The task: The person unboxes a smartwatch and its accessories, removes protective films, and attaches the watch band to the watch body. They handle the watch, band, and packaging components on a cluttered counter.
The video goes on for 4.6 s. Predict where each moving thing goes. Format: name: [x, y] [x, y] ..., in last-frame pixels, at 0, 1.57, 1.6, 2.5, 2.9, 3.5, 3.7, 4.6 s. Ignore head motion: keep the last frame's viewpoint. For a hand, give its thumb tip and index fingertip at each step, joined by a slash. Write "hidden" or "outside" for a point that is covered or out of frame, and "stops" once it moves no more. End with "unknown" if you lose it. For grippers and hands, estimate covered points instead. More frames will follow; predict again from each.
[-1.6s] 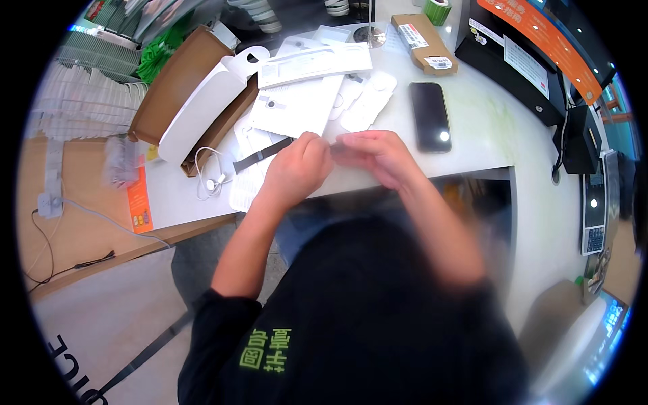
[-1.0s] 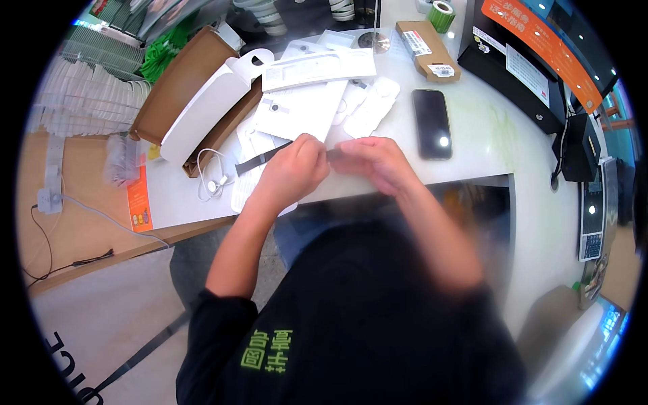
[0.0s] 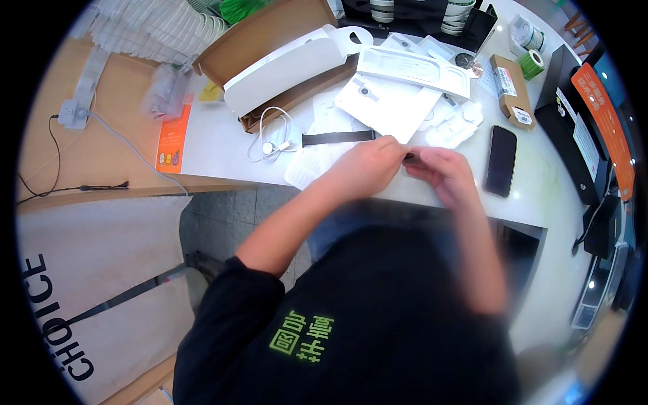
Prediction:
black smartwatch body: hidden [414, 146] [414, 146] [415, 147] [413, 149] [430, 136] [424, 138] [411, 150]
gray-brown protective watch cover: [409, 157] [406, 144] [406, 144] [408, 145] [404, 146] [367, 138] [362, 146] [387, 93]
left hand: [399, 161]/[407, 153] [393, 137]/[398, 143] [393, 137]/[398, 143] [394, 138]/[390, 141] [391, 139]/[387, 143] [352, 135]/[354, 133] [352, 138]/[351, 135] [397, 137]/[408, 140]
right hand: [425, 151]/[412, 149] [410, 164]/[414, 134] [409, 163]/[414, 133] [412, 163]/[412, 136] [411, 165]/[410, 137] [429, 153]/[434, 126] [424, 156]/[428, 127] [421, 158]/[411, 136]

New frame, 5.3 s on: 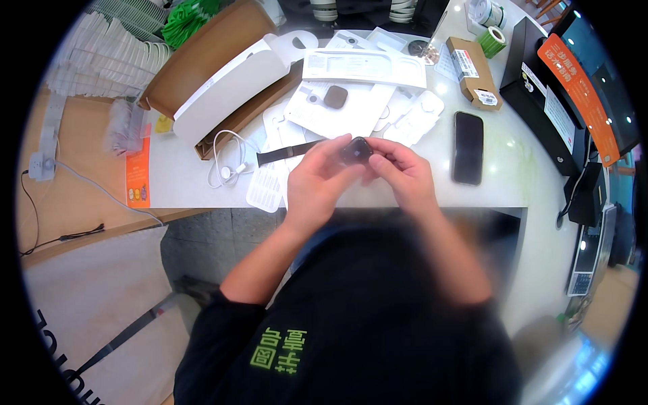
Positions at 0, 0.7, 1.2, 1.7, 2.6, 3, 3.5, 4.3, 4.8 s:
black smartwatch body: [356, 151] [353, 165] [356, 170] [350, 191] [253, 253] [264, 238] [301, 173] [335, 107] [329, 104]
dark watch band: [290, 152] [290, 152] [290, 152] [290, 152] [269, 144] [298, 146] [378, 145] [388, 158] [393, 165]
small white paper inserts with watch diagram: [412, 115] [412, 115] [412, 115] [412, 115] [412, 115] [412, 115] [412, 115] [410, 113] [415, 134]
left hand: [356, 169]/[347, 137] [340, 157]/[349, 150] [344, 159]/[355, 154] [340, 185]/[345, 177] [251, 256]/[250, 238] [264, 239]/[264, 223] [304, 174]/[306, 160] [340, 107]/[336, 98] [335, 104]/[330, 94]
right hand: [375, 157]/[364, 141] [372, 167]/[360, 151] [372, 168]/[359, 157] [363, 186]/[353, 173] [278, 142]/[282, 135] [308, 156]/[303, 130] [377, 152]/[377, 135] [381, 145]/[383, 125] [388, 176]/[395, 153]

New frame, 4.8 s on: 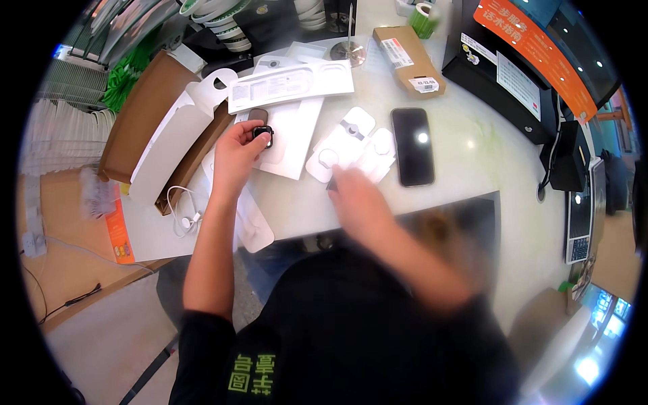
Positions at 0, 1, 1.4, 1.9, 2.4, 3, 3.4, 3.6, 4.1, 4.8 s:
black smartwatch body: [262, 136] [280, 151] [283, 149] [287, 149] [295, 148] [301, 172] [244, 169] [235, 162] [250, 159] [254, 174]
dark watch band: [332, 185] [331, 174] [363, 87] [415, 109] [460, 133] [335, 153] [322, 153] [317, 154] [317, 149] [304, 173]
long white molded packaging tray: [290, 85] [290, 85] [289, 85] [351, 71] [389, 68] [381, 67] stops
small white paper inserts with watch diagram: [349, 147] [359, 140] stops
left hand: [266, 135]/[262, 124] [285, 154]/[282, 143] [287, 155]/[284, 143] [292, 155]/[290, 142] [300, 155]/[297, 141] [303, 177]/[300, 161] [243, 169]/[243, 155] [235, 161]/[235, 147] [250, 160]/[251, 145] unknown
right hand: [334, 194]/[338, 168] [337, 184]/[334, 158] [341, 90]/[364, 85] [416, 72]/[423, 81] [452, 75]/[450, 86] [315, 140]/[323, 124] [318, 161]/[319, 134] [316, 162]/[316, 136] [306, 152]/[308, 140] [302, 158]/[283, 163]

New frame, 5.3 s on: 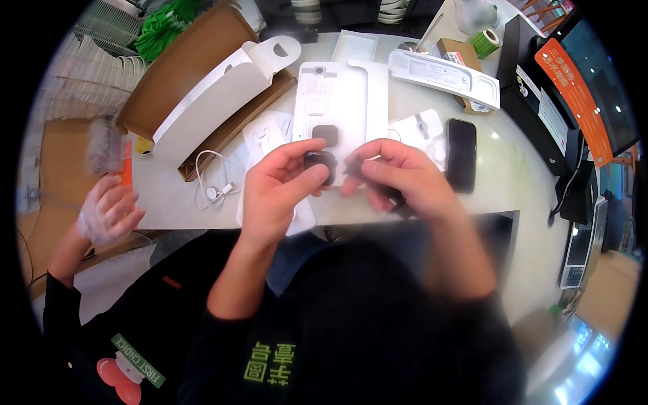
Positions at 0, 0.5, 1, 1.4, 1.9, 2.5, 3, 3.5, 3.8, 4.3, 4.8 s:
black smartwatch body: [320, 167] [325, 171] [272, 156] [287, 172] [321, 188] [308, 189] [201, 225] [150, 237] [138, 245] [143, 252] [141, 250]
dark watch band: [381, 184] [401, 170] [396, 176] [391, 181] [385, 188] [338, 172] [213, 200] [158, 215] [145, 225] [148, 233] [162, 232]
left hand: [320, 170]/[322, 143] [328, 181]/[325, 154] [277, 169]/[282, 136] [291, 182]/[297, 146] [325, 211]/[324, 162] [321, 217]/[303, 160] [180, 274]/[178, 266] [170, 264]/[147, 259] [165, 255]/[136, 250] [158, 251]/[125, 247] [154, 250]/[125, 249]
right hand: [367, 164]/[350, 162] [388, 150]/[376, 152] [388, 192]/[376, 187] [389, 203]/[377, 193] [361, 197]/[351, 176] [316, 189]/[319, 184] [193, 217]/[209, 216] [143, 229]/[155, 227] [133, 237]/[142, 236] [137, 246]/[142, 242] [157, 245]/[155, 244]

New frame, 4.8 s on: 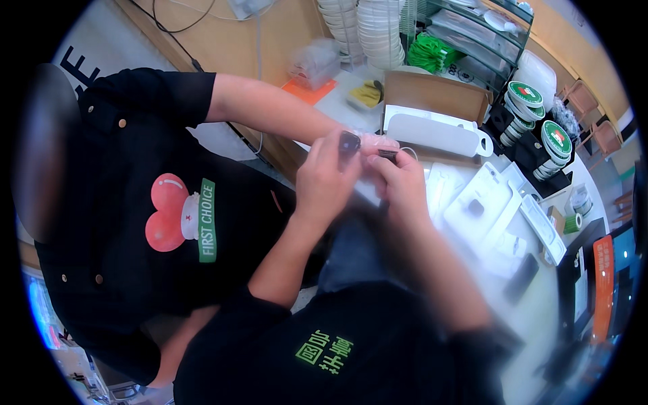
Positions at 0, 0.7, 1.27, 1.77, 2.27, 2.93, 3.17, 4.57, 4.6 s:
black smartwatch body: [348, 144] [348, 144] [439, 204] [480, 241] [478, 240] [489, 223] [487, 216] stops
dark watch band: [387, 155] [392, 158] [467, 215] [485, 235] [507, 231] [503, 253] [506, 250] [504, 243] [504, 243]
left hand: [355, 155]/[341, 129] [355, 154]/[341, 128] [430, 217]/[432, 184] [464, 253]/[477, 220] [462, 250]/[474, 219] [484, 234]/[484, 213] [483, 229]/[482, 206] [351, 290]/[354, 284] [352, 289]/[356, 283]
right hand: [373, 156]/[366, 153] [382, 166]/[375, 163] [457, 214]/[454, 201] [488, 237]/[483, 214] [523, 204]/[500, 195] [515, 227]/[505, 233] [509, 231]/[510, 232] [478, 250]/[487, 239] [478, 249]/[486, 239]

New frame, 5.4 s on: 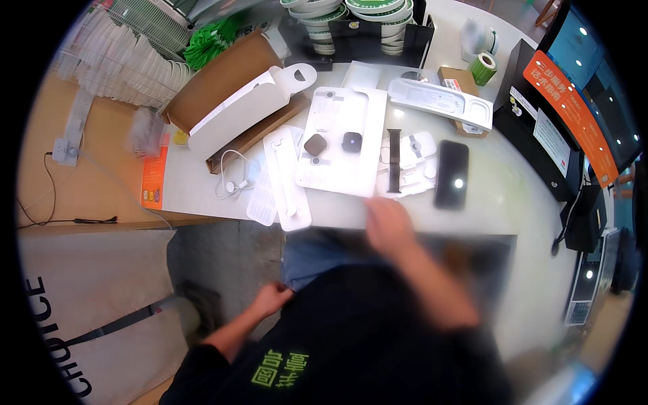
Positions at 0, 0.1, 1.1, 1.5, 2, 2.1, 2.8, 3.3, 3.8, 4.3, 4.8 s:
smartphone with blue lock screen: hidden hidden [208, 203] [224, 105] [264, 86] [256, 87] [252, 86] [249, 84] [254, 85] [251, 79] [260, 171]
left hand: [294, 290]/[284, 294] [299, 288]/[284, 289] [206, 249]/[233, 203] [205, 126]/[253, 104] [223, 91]/[286, 72] [215, 99]/[278, 77] [215, 98]/[273, 77] [212, 100]/[270, 78] [217, 100]/[276, 82] [213, 96]/[272, 80] [240, 166]/[272, 170]
right hand: [372, 214]/[367, 200] [373, 216]/[367, 202] [381, 212]/[376, 199] [385, 212]/[382, 200] [384, 216]/[380, 204] [383, 219]/[380, 208] [379, 220]/[380, 212] [326, 177]/[322, 163] [336, 190]/[331, 177] [334, 172]/[335, 156] [318, 157]/[319, 140]

